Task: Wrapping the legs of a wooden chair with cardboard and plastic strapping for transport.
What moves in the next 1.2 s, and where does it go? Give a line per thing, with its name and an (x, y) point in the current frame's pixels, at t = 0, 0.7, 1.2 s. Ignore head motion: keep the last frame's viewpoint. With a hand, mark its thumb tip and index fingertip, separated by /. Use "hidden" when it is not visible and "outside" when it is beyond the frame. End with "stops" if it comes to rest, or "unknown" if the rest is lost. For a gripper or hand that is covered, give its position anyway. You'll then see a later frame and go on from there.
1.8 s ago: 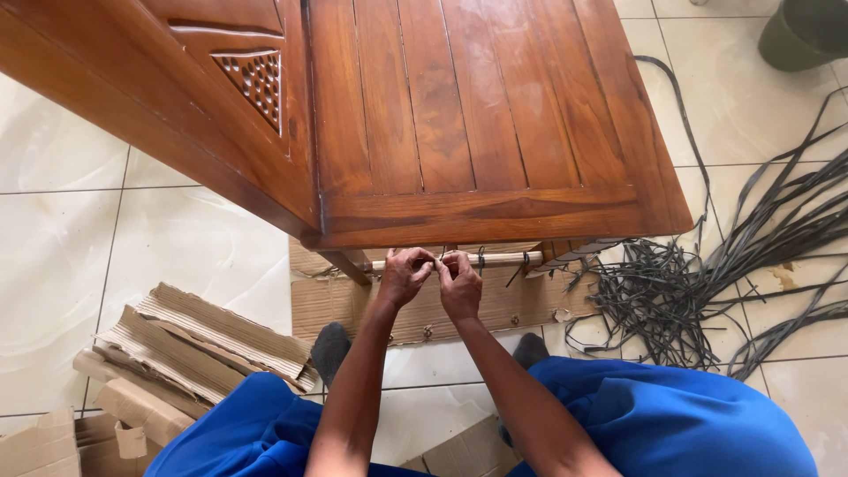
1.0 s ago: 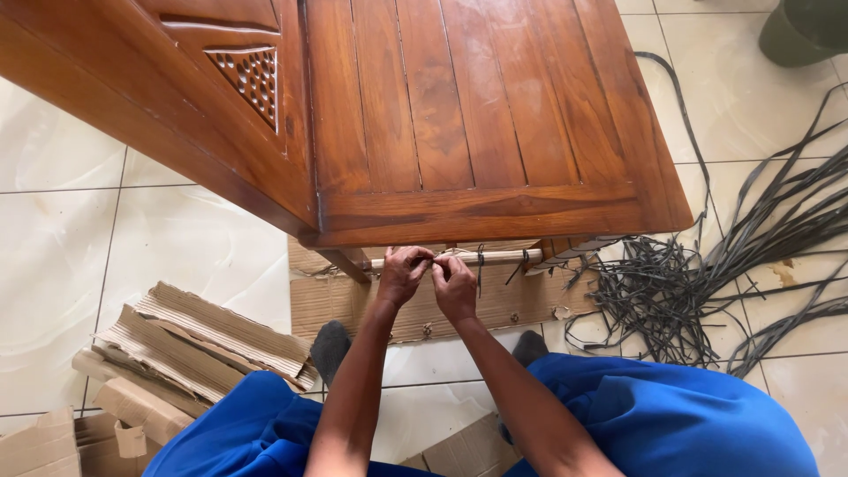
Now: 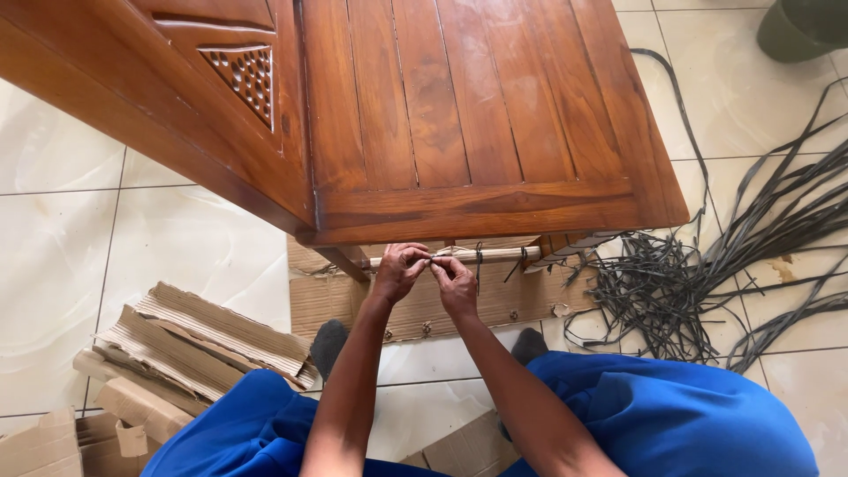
right hand: (432, 266)/(431, 261) (436, 272)/(436, 270) (435, 279)/(436, 280)

